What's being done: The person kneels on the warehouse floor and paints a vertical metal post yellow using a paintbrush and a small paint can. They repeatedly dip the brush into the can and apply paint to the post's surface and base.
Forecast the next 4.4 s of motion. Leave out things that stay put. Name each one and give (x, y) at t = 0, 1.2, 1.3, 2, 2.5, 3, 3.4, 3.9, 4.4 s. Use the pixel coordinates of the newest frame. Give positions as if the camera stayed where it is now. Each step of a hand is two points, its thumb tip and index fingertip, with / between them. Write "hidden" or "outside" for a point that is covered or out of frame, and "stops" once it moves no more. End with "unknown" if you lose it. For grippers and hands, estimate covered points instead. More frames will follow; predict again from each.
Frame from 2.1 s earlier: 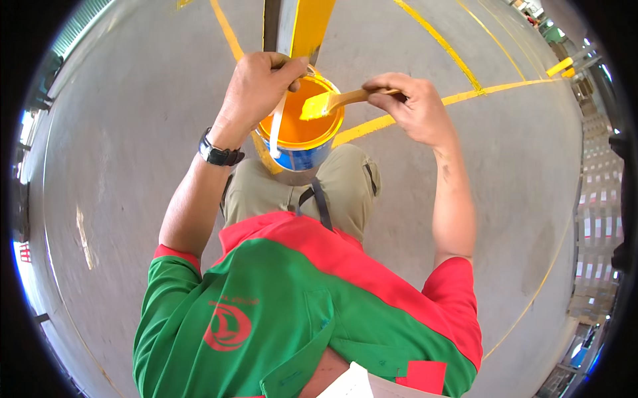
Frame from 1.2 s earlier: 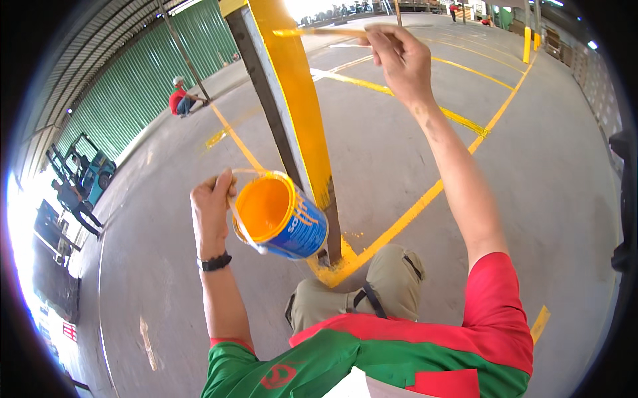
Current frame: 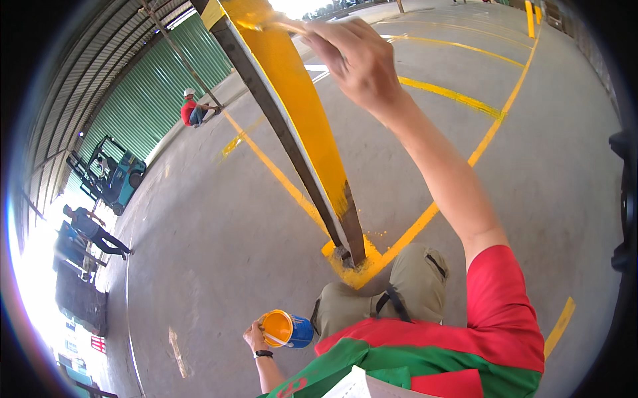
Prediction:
blue can of yellow paint: (285, 329) (291, 336) (291, 336) (291, 333) (294, 312) (310, 292) (314, 300) (307, 301) (312, 292)
wooden-handled paintbrush: (277, 22) (320, 89) (338, 146) (348, 174) (364, 244) (338, 204) (338, 243) (349, 262) (327, 266)
left hand: (256, 322)/(260, 325) (263, 332)/(269, 336) (263, 333)/(269, 337) (267, 329)/(272, 334) (261, 304)/(266, 313) (290, 274)/(294, 281) (306, 279)/(307, 282) (293, 281)/(296, 286) (298, 276)/(301, 282)
right hand: (310, 42)/(312, 31) (346, 103)/(345, 94) (360, 165)/(360, 156) (368, 185)/(367, 176) (372, 253)/(369, 246) (352, 222)/(346, 217) (343, 249)/(341, 242) (354, 265)/(351, 261) (341, 261)/(338, 254)

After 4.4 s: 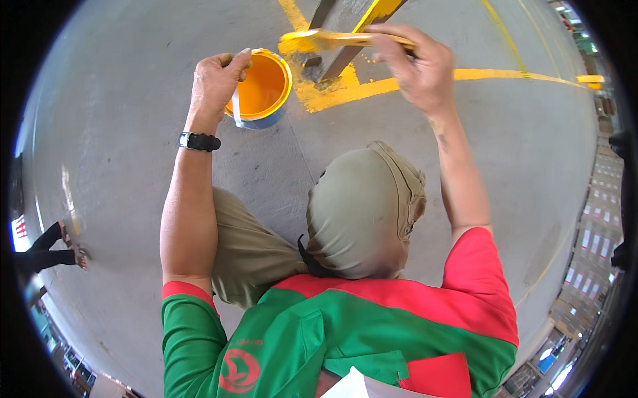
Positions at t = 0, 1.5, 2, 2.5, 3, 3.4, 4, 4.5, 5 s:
blue can of yellow paint: (259, 90) (325, 68) (295, 89) (275, 115) (270, 109) (266, 119) stops
wooden-handled paintbrush: (334, 40) (390, 36) outside outside (366, 63) (455, 27) (409, 10) (347, 69) (351, 66)
left hand: (248, 53)/(246, 67) outside/(300, 15) (263, 45)/(259, 63) (246, 79)/(243, 95) (239, 85)/(235, 98) (236, 88)/(232, 102) stops
right hand: (371, 43)/(370, 30) (425, 54)/(415, 45) (434, 24)/(452, 14) (443, 15)/(447, 2) (376, 77)/(366, 63) (446, 28)/(461, 19) (410, 39)/(422, 26) (357, 82)/(346, 70) (354, 88)/(349, 74)

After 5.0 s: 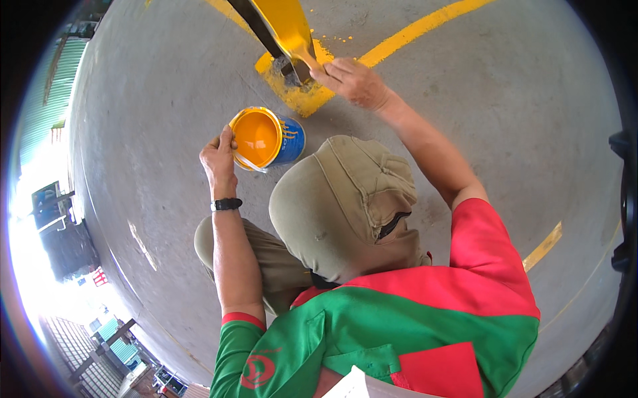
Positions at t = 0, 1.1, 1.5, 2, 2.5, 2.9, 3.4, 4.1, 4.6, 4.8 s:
blue can of yellow paint: (265, 138) (266, 138) (265, 135) (273, 135) (271, 128) (262, 117) (253, 140) (259, 156) stops
wooden-handled paintbrush: (310, 62) (319, 12) (314, 73) (280, 120) (301, 97) (311, 70) (306, 55) (318, 73) (314, 90) (307, 95)
left hand: (228, 128)/(234, 137) (229, 128)/(235, 135) (228, 117)/(232, 125) (250, 105)/(253, 110) (242, 96)/(248, 102) (223, 90)/(229, 97) (213, 127)/(218, 133) (222, 146)/(226, 152) stops
right hand: (327, 80)/(310, 71) (340, 38)/(331, 23) (335, 82)/(324, 72) (282, 121)/(281, 118) (332, 84)/(330, 92) (348, 68)/(341, 67) (335, 73)/(326, 66) (347, 91)/(334, 81) (336, 100)/(325, 93) (323, 98)/(312, 92)

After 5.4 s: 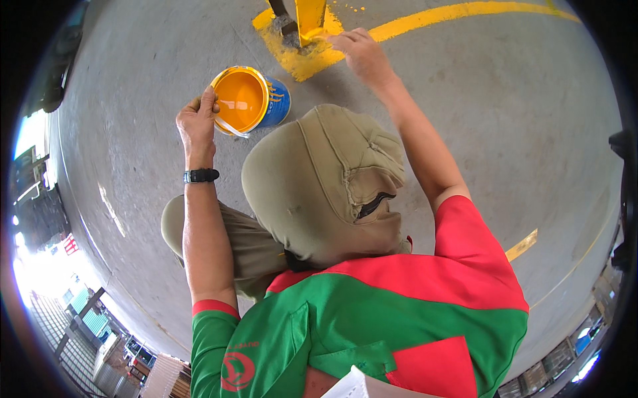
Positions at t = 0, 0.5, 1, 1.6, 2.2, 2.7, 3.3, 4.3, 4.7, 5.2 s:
blue can of yellow paint: (249, 100) (252, 97) (238, 92) (254, 128) (260, 119) (260, 118) (260, 120) (266, 120) (278, 87) (273, 90)
wooden-handled paintbrush: (321, 37) (336, 40) (346, 39) outside (312, 29) (311, 34) outside (347, 16) (352, 1) (343, 12)
left hand: (211, 88)/(214, 96) (220, 76)/(227, 92) (201, 71)/(209, 85) (217, 95)/(222, 112) (229, 98)/(232, 106) (227, 100)/(229, 108) (227, 98)/(229, 106) (224, 108)/(228, 122) (227, 79)/(233, 93) (228, 84)/(233, 98)
right hand: (340, 50)/(326, 41) (358, 46)/(346, 37) (364, 41)/(352, 35) (360, 10)/(361, 4) (302, 22)/(315, 19) (293, 22)/(303, 18) outside (365, 23)/(355, 17) (366, 10)/(354, 5) (358, 9)/(342, 5)

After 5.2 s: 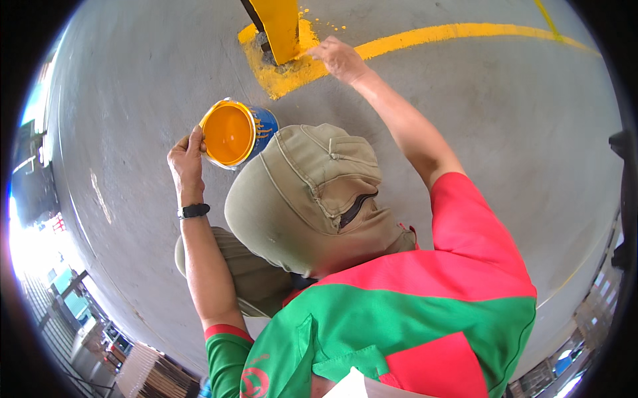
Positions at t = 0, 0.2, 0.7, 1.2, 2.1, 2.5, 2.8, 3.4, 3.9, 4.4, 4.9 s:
blue can of yellow paint: (236, 132) (237, 133) (236, 132) (240, 120) (251, 99) (247, 101) (249, 101) (243, 99) (231, 126) stops
wooden-handled paintbrush: (308, 53) (319, 16) (317, 19) (241, 113) (282, 77) (284, 86) (282, 75) (288, 3) (291, 26) (310, 52) (323, 1)
left hand: (199, 128)/(204, 137) (199, 130)/(204, 139) (200, 126)/(205, 135) (211, 102)/(215, 109) (221, 71)/(227, 81) (216, 77)/(220, 85) (212, 77)/(217, 84) (201, 78)/(209, 89) (193, 110)/(199, 119) (196, 121)/(200, 128) (196, 122)/(201, 129)
right hand: (323, 50)/(308, 46) (343, 31)/(326, 22) (334, 37)/(325, 26) (249, 104)/(244, 101) (318, 68)/(313, 61) (318, 85)/(309, 71) (319, 75)/(312, 69) (328, 9)/outside (325, 55)/(306, 41) (324, 57)/(313, 51) (349, 35)/(345, 19)

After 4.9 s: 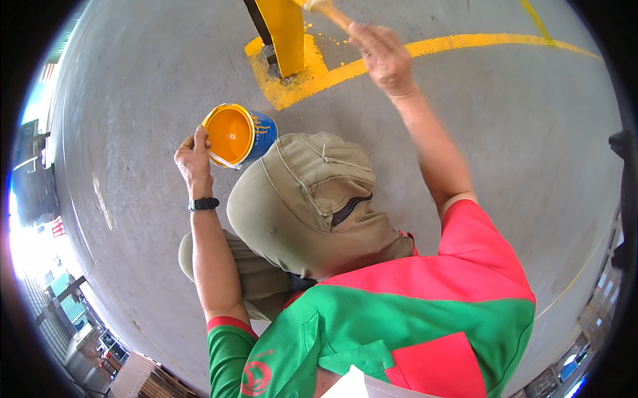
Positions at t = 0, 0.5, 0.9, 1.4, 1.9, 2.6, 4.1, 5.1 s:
wooden-handled paintbrush: (327, 10) (319, 38) (326, 61) outside outside outside hidden outside
right hand: (351, 43)/(347, 27) (339, 49)/(325, 38) (344, 66)/(329, 56) outside unknown

